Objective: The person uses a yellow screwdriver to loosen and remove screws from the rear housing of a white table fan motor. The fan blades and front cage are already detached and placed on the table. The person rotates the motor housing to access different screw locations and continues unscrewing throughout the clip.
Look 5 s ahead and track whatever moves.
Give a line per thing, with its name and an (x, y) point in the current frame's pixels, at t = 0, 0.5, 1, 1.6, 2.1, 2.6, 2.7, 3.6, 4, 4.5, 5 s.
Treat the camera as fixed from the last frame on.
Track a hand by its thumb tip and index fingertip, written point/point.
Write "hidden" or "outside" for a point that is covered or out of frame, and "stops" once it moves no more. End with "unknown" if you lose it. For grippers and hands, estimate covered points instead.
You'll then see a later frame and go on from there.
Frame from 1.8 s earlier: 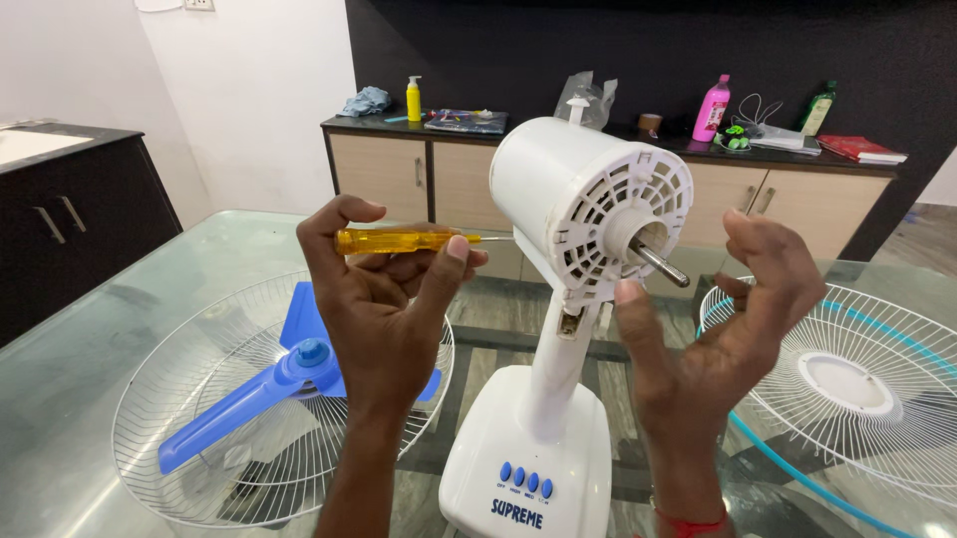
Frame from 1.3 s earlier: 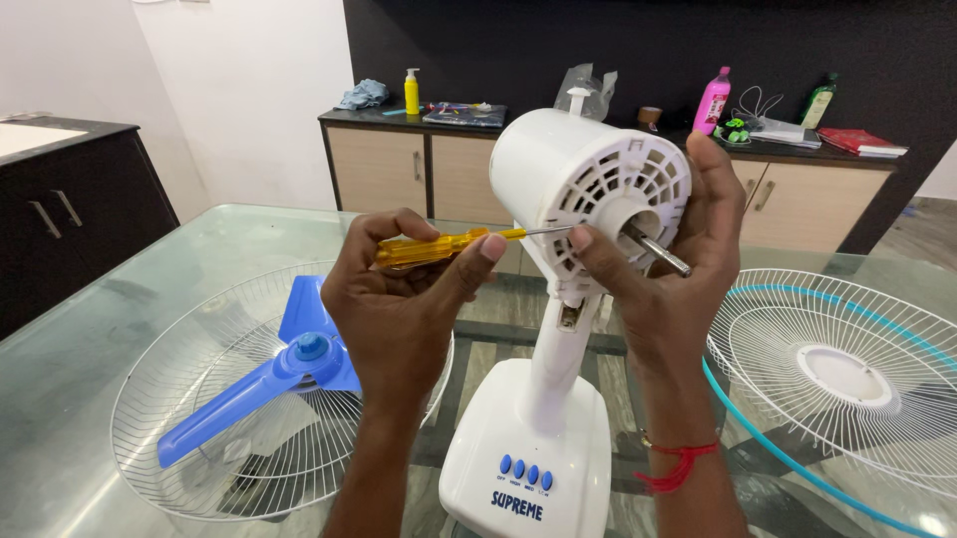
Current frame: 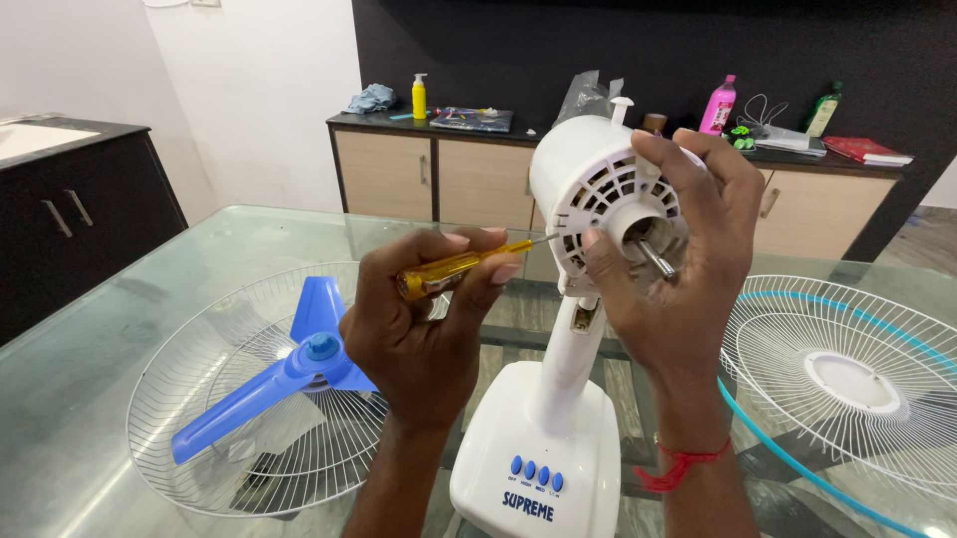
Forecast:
yellow screwdriver: (471, 262) (474, 254) (483, 266) (497, 284) (496, 285) (517, 304) (514, 306) (434, 238) (460, 227) (476, 217) (481, 211)
white table fan motor housing: (610, 194) (608, 192) (611, 190) (611, 191) (609, 190) (609, 188) (609, 189) (600, 183) (598, 182) (594, 182) (583, 182)
left hand: (503, 261)/(455, 244) (500, 261)/(462, 233) (508, 266)/(477, 245) (519, 279)/(506, 265) (515, 275)/(503, 263) (545, 292)/(534, 289) (542, 294)/(527, 295) (452, 239)/(416, 225) (457, 228)/(424, 194) (459, 216)/(411, 180) (459, 212)/(429, 169)
right hand: (587, 236)/(639, 159) (543, 229)/(623, 154) (565, 234)/(599, 155) (561, 230)/(593, 164) (559, 231)/(594, 164) (560, 229)/(596, 166) (565, 230)/(597, 166) (563, 237)/(604, 171) (568, 238)/(611, 170) (564, 242)/(606, 162) (563, 249)/(604, 167)

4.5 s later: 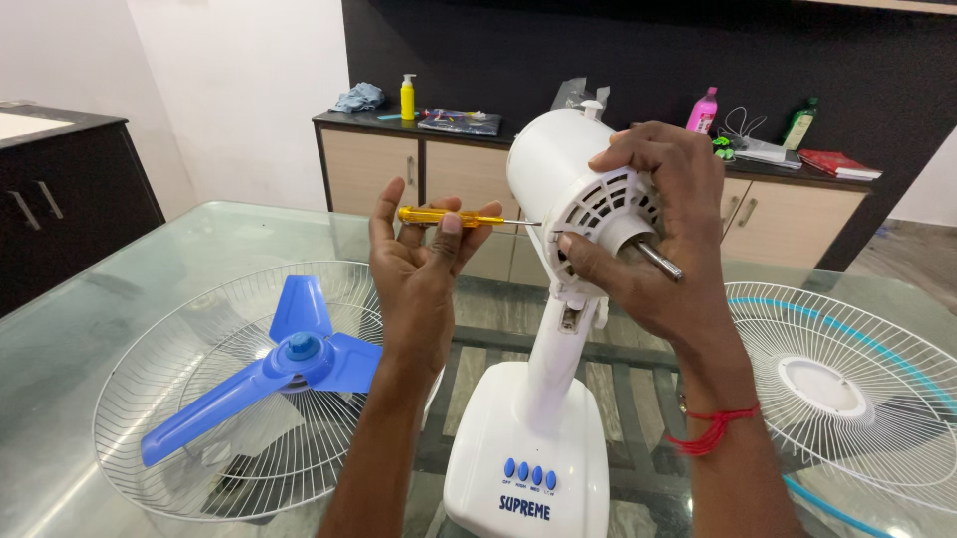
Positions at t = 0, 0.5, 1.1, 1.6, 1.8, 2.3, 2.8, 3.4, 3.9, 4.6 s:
yellow screwdriver: (470, 220) (474, 214) (491, 209) (503, 215) (506, 213) (495, 209) (507, 223) (503, 220) (494, 213) (498, 222)
left hand: (453, 219)/(405, 182) (453, 214)/(423, 171) (475, 212)/(463, 182) (490, 222)/(470, 193) (492, 217)/(479, 187) (486, 211)/(465, 174) (494, 218)/(484, 195) (492, 214)/(479, 189) (485, 210)/(458, 180) (496, 215)/(463, 193)
right hand: (558, 246)/(600, 169) (556, 253)/(598, 174) (552, 255)/(590, 177) (555, 254)/(592, 176) (555, 254)/(594, 183) (553, 254)/(602, 186) (550, 254)/(595, 189) (550, 256)/(594, 188) (553, 252)/(596, 178) (558, 248)/(608, 185)

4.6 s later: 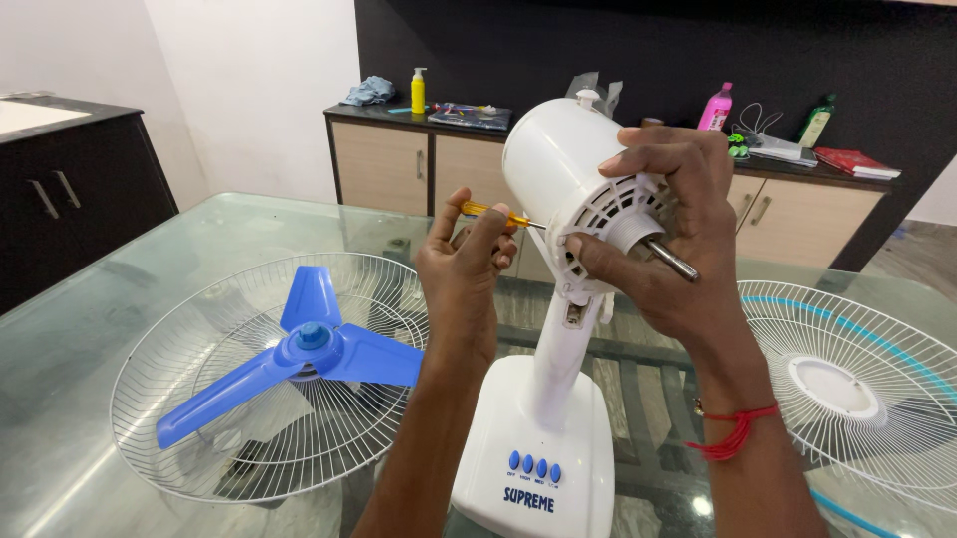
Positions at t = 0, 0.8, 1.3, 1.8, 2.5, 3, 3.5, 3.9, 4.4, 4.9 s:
yellow screwdriver: (504, 218) (497, 211) (476, 204) (448, 208) (532, 269) (521, 319) (640, 348) (630, 369) (641, 365) (632, 368)
white table fan motor housing: (589, 184) (583, 186) (589, 185) (589, 185) (601, 205) (601, 205) (601, 205) (601, 205) (610, 204) (615, 204)
left hand: (503, 211)/(470, 188) (486, 208)/(460, 175) (479, 208)/(427, 167) (438, 209)/(385, 184) (549, 293)/(500, 169) (532, 332)/(509, 273) (527, 309)/(517, 269) (554, 305)/(541, 278) (561, 300)/(555, 278) (564, 298)/(554, 276)
right hand: (564, 244)/(616, 181) (561, 249)/(605, 175) (562, 246)/(614, 183) (555, 259)/(632, 159) (632, 336)/(661, 318) (564, 367)/(561, 323) (579, 326)/(619, 303) (580, 334)/(621, 336) (589, 331)/(627, 332) (583, 331)/(617, 335)

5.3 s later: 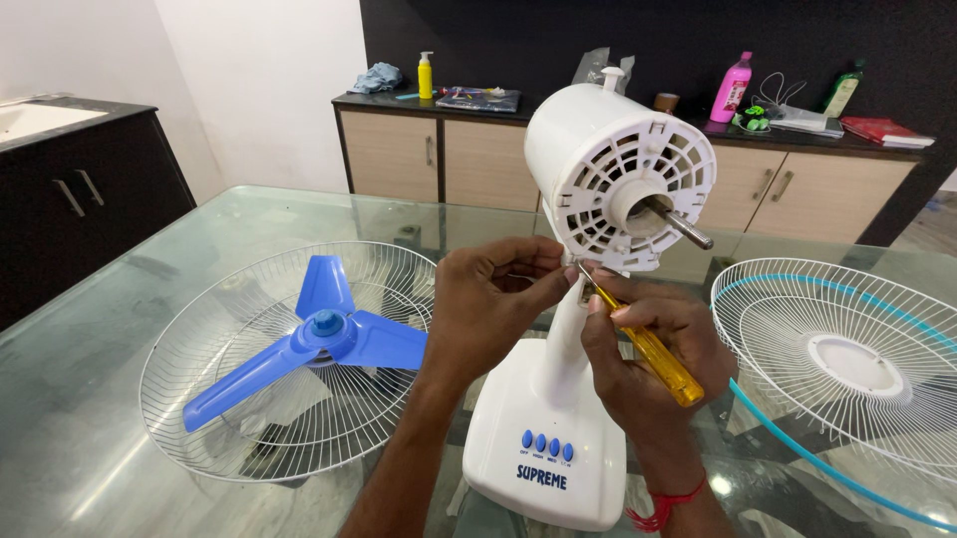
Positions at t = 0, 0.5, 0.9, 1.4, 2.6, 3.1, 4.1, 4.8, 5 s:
yellow screwdriver: (641, 338) (641, 334) (629, 335) (645, 325) (533, 311) (479, 240) (497, 228) (514, 229) (515, 230)
left hand: (571, 273)/(562, 253) (569, 270)/(560, 253) (567, 272)/(559, 252) (572, 272)/(567, 252) (569, 337)/(567, 300) (448, 229)/(457, 213) (452, 212)/(467, 187) (486, 210)/(499, 210) (485, 211)/(497, 208)
right hand: (594, 302)/(628, 305) (594, 298)/(627, 306) (585, 297)/(615, 304) (596, 296)/(633, 300) (543, 321)/(547, 287) (585, 280)/(707, 207) (579, 263)/(669, 190) (582, 267)/(655, 208) (580, 270)/(651, 217)

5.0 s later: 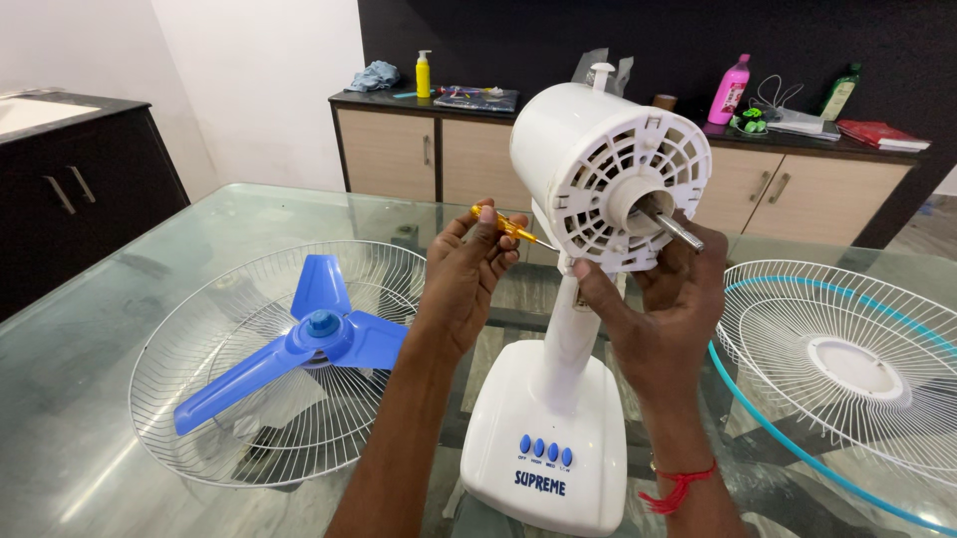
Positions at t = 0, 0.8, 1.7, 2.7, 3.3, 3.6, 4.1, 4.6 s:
yellow screwdriver: (514, 229) (517, 229) (515, 238) (456, 218) (607, 311) (813, 285) (784, 283) (775, 320)
white table fan motor housing: (612, 175) (604, 175) (607, 177) (627, 174) (627, 174) (627, 174) (628, 176) (632, 183)
left hand: (485, 208)/(497, 206) (499, 202)/(508, 200) (499, 215)/(513, 223) (430, 184)/(406, 180) (642, 339)/(585, 278) (620, 300)/(559, 217) (576, 262)/(540, 204) (561, 251)/(530, 198)
right hand: (582, 270)/(656, 216) (581, 269)/(640, 231) (577, 272)/(621, 253) (684, 269)/(715, 291) (615, 337)/(636, 302) (744, 273)/(762, 252) (722, 267)/(734, 249) (708, 292)/(755, 283)

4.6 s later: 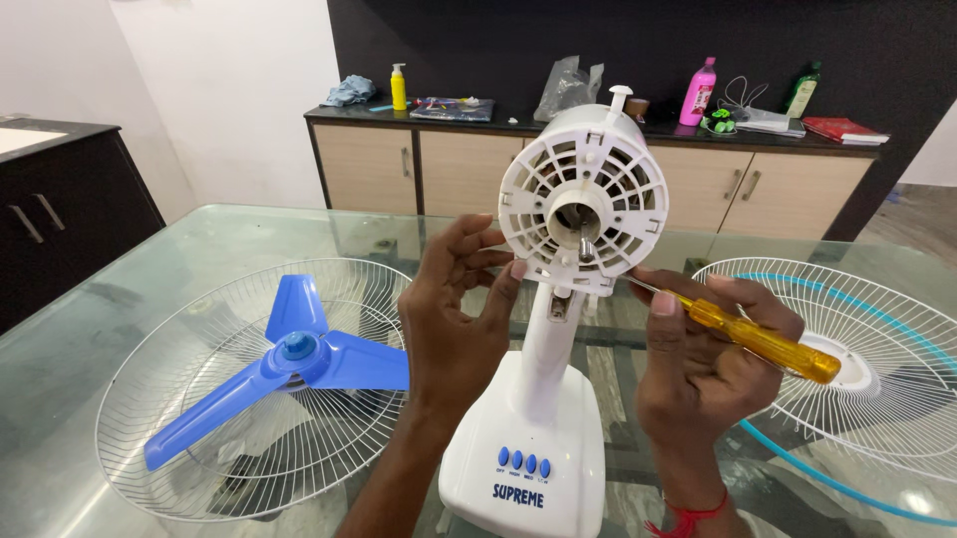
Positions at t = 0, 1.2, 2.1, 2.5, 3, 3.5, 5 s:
yellow screwdriver: (730, 326) (712, 281) (620, 372) (622, 369) (613, 365) (629, 359) (603, 370)
white table fan motor housing: (585, 196) (585, 192) (594, 191) (599, 183) (596, 180) (583, 182) (582, 195)
left hand: (521, 266)/(487, 215) (584, 284)/(555, 236) (597, 280)/(584, 258) (604, 276)/(583, 255) (586, 262)/(547, 262) (559, 268)/(561, 286) (551, 265)/(563, 287)
right hand: (665, 301)/(709, 289) (708, 319)/(697, 262) (594, 360)/(614, 352) (600, 341)/(612, 342) (598, 343)/(603, 334) (615, 335)/(618, 323) (591, 343)/(594, 335)

